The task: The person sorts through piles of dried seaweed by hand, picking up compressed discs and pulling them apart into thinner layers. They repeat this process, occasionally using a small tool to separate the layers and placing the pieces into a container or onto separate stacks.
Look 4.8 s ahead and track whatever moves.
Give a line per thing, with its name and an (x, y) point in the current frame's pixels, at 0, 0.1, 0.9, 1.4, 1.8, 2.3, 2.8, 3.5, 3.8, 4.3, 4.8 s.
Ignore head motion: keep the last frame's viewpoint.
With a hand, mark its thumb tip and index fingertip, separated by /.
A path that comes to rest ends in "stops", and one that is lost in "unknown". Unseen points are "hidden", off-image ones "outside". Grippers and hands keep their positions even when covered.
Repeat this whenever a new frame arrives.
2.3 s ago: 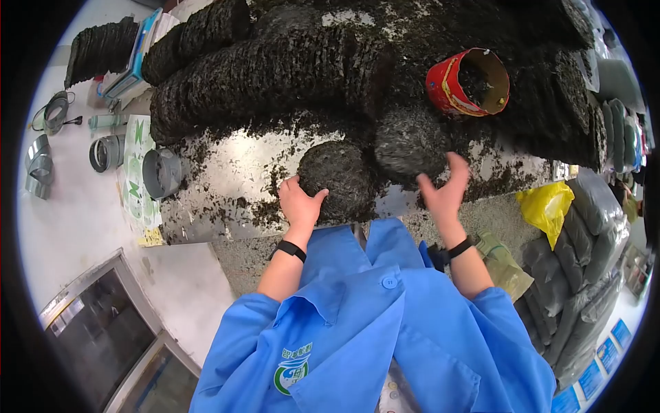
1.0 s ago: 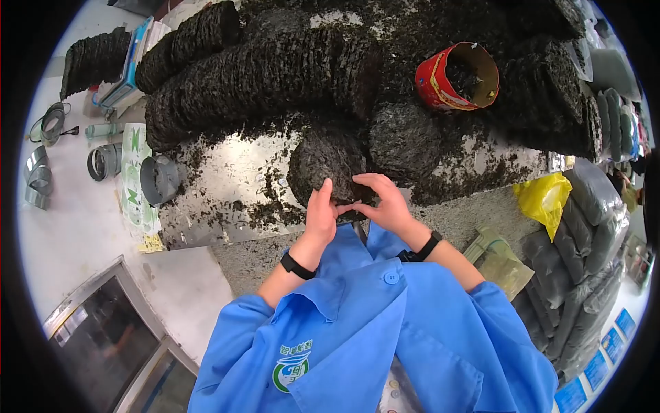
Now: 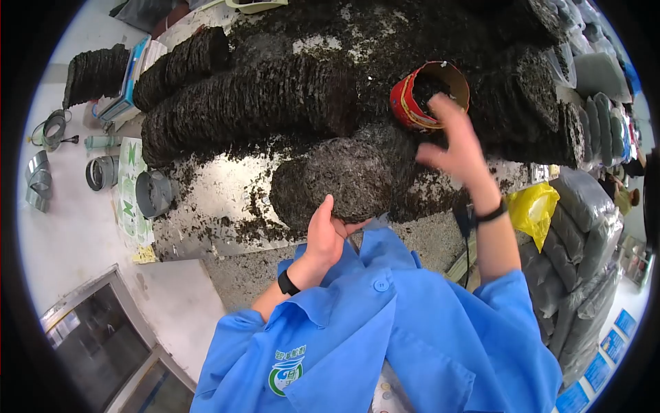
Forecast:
dried seaweed disc: (349, 180) (351, 181) (378, 159) (378, 159) (378, 159) hidden hidden hidden hidden hidden hidden
dried seaweed disc: hidden hidden (309, 188) (309, 186) (303, 193) (376, 157) (385, 144) stops
dried seaweed disc: hidden hidden hidden hidden hidden (310, 200) (373, 171) (415, 177) (442, 173) (466, 168) (446, 174)
left hand: (329, 192)/(350, 184) (328, 196)/(350, 187) (304, 203)/(271, 195) (283, 201)/(286, 192) (281, 209)/(281, 197) (279, 202)/(282, 192) (289, 192)/(289, 187) (399, 208)/(395, 202) (443, 91)/(443, 82) (458, 185)/(464, 172) (447, 74)/(446, 66)
right hand: (424, 144)/(435, 103) (394, 207)/(380, 170) (329, 234)/(316, 203) (317, 231)/(316, 186) (344, 200)/(341, 185) (382, 194)/(402, 152) (394, 188)/(396, 177) (430, 200)/(423, 181) (465, 199)/(466, 179) (484, 189)/(484, 168) (480, 174)/(477, 164)

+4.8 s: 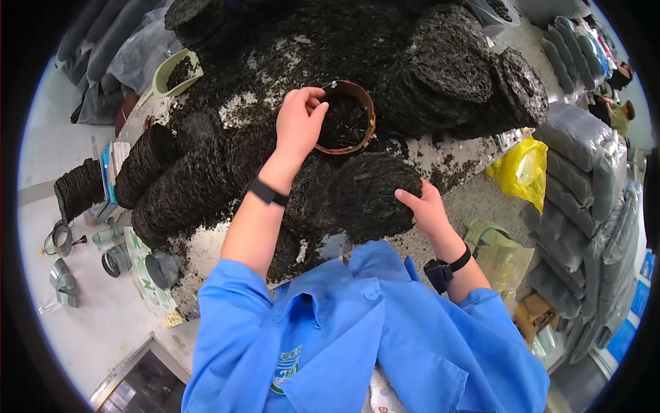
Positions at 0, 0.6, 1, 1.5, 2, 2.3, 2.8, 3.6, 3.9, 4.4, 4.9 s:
dried seaweed disc: (375, 194) (350, 199) (357, 197) (321, 193) (307, 197) (307, 197) hidden hidden hidden hidden hidden
dried seaweed disc: (266, 242) (266, 242) (266, 242) (266, 242) (267, 244) (254, 260) (301, 198) hidden hidden hidden hidden
dried seaweed disc: hidden hidden hidden hidden hidden hidden (266, 243) (298, 199) (298, 199) hidden hidden
dried seaweed disc: hidden hidden hidden hidden hidden hidden hidden (277, 248) (246, 259) (293, 205) (293, 205)
left hand: (323, 104)/(320, 96) (347, 208)/(347, 208) (325, 149)/(324, 149) (256, 246)/(237, 245) (258, 250)/(250, 250) (240, 261)/(245, 256) (267, 253)/(243, 250) (266, 255)/(254, 252) (227, 257)/(238, 256) (267, 203)/(284, 194) (196, 221)/(185, 218)
right hand: (399, 190)/(397, 177) (374, 202)/(371, 192) (381, 198)/(377, 188) (350, 194)/(362, 177) (293, 265)/(283, 252) (289, 272)/(263, 267) (295, 271)/(276, 244) (301, 265)/(288, 235) (279, 268)/(267, 257) (353, 170)/(347, 173) (260, 192)/(268, 164)

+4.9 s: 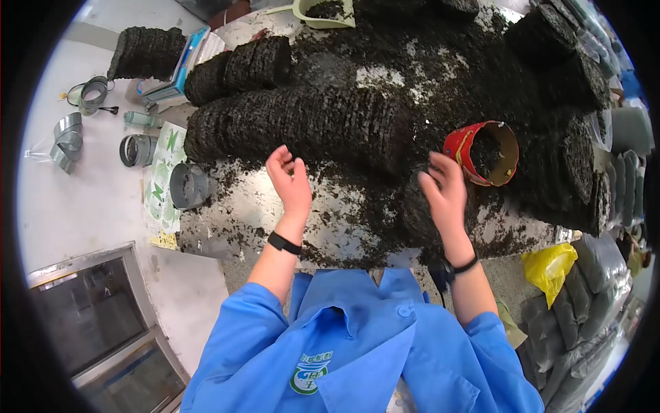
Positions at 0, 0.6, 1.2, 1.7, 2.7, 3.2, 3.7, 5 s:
thick stack of seaweed discs: (356, 126) (356, 126) (354, 114) (327, 162) (325, 265) stops
left hand: (301, 160)/(288, 149) (313, 153)/(290, 130) (321, 130)/(299, 114) (268, 184)/(262, 150) (316, 238)/(307, 210) (356, 240)/(336, 207) (369, 242)/(348, 207) (333, 225)/(303, 202)
right hand: (420, 177)/(436, 155) (376, 132)/(397, 108) (391, 133)/(410, 111) (395, 156)/(392, 144) (346, 230)/(348, 230) (490, 164)/(493, 159) (374, 224)/(376, 221) (405, 164)/(406, 162)

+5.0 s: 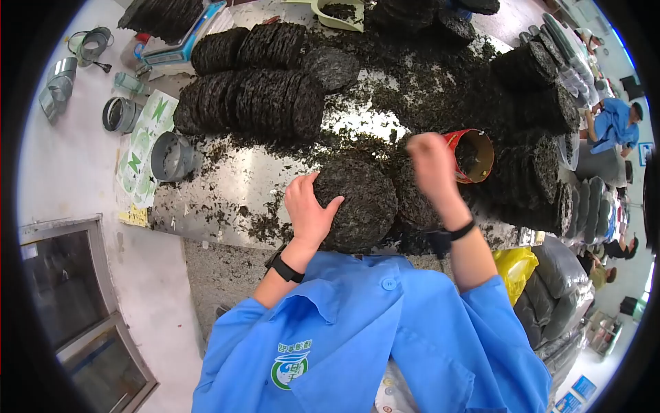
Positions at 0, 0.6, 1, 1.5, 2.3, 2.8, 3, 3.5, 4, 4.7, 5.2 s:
red paper tub: (465, 156) (438, 133) (422, 121) stops
dried seaweed disc: (353, 201) (352, 214) (369, 201) (434, 188) hidden hidden hidden hidden hidden hidden hidden
dried seaweed disc: hidden hidden hidden (350, 207) (431, 189) (431, 189) (431, 189) (431, 189) (431, 189) hidden hidden
dried seaweed disc: hidden hidden hidden hidden (344, 207) (348, 210) (351, 195) (366, 170) (359, 164) (424, 188) (424, 188)
left hand: (338, 198)/(315, 173) (322, 195)/(301, 181) (314, 174)/(308, 170) (328, 213)/(307, 192) (331, 214)/(306, 189) (325, 210)/(322, 207) (332, 208)/(332, 201) (353, 206)/(351, 191) (352, 191)/(347, 181) (335, 219)/(304, 194) (330, 220)/(300, 195)
right hand: (413, 147)/(413, 146) (433, 157)/(434, 150) (396, 217)/(392, 200) (433, 220)/(457, 199) (448, 214)/(459, 204) (373, 245)/(374, 235) (360, 250)/(365, 243) (373, 218)/(378, 216) (448, 126)/(451, 114) (457, 195)/(467, 186) (382, 200)/(386, 196)

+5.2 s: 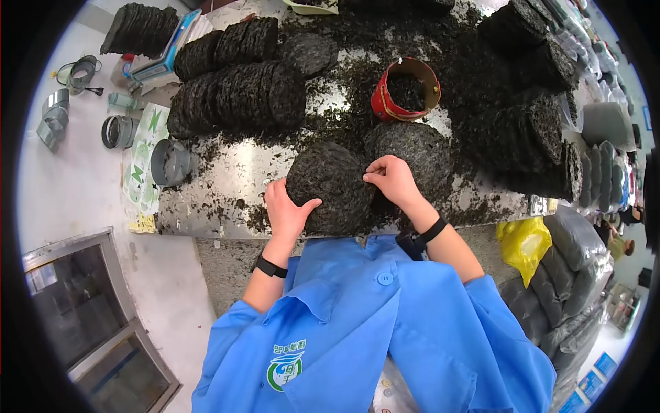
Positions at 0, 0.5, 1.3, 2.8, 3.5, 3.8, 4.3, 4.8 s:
dried seaweed disc: (330, 187) (330, 187) (371, 192) (482, 153) (471, 185) (462, 182) (417, 157) (417, 157)
dried seaweed disc: hidden hidden hidden (346, 185) (346, 185) (346, 185) (334, 189) (332, 186)
left hand: (316, 202)/(283, 179) (312, 199)/(280, 176) (338, 170)/(331, 146) (326, 175)/(308, 155) (427, 119)/(425, 121) (411, 78)/(404, 75) (315, 199)/(286, 177) (283, 169)/(298, 164)
right hand: (366, 175)/(370, 170) (429, 89)/(428, 84) (397, 179)/(391, 164) (504, 180)/(509, 170) (503, 201)/(506, 190) (499, 196)/(502, 184) (400, 233)/(400, 205) (359, 236)/(352, 190)

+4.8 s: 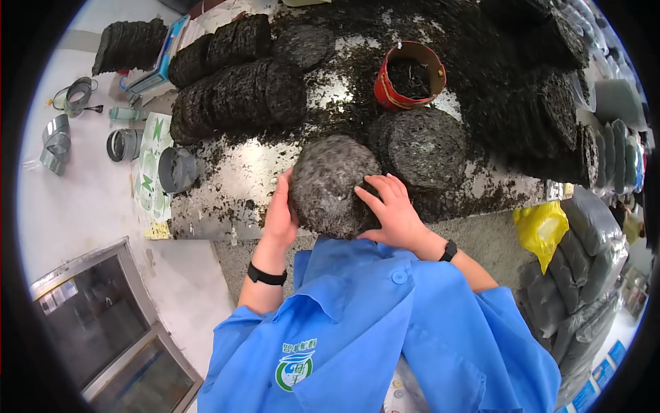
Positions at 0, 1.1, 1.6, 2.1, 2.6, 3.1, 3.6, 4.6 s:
dried seaweed disc: (335, 186) (424, 149) (437, 149) (454, 149) stops
dried seaweed disc: hidden (331, 186) (422, 146) (461, 120) (464, 122) (475, 132) (453, 126) (450, 145)
left hand: (282, 174)/(299, 165) (306, 207)/(308, 190) (391, 158)/(398, 148) (421, 177)/(421, 175) (432, 141)/(433, 140) (398, 152)/(398, 145) (426, 192)/(425, 187) (423, 170)/(428, 150)
right hand: (367, 235)/(356, 190) (473, 157)/(469, 166) (449, 177)/(438, 160) (469, 145)/(460, 136) (472, 146)/(462, 139) (487, 164)/(479, 152) (463, 151)/(456, 141) (459, 187)/(466, 159)

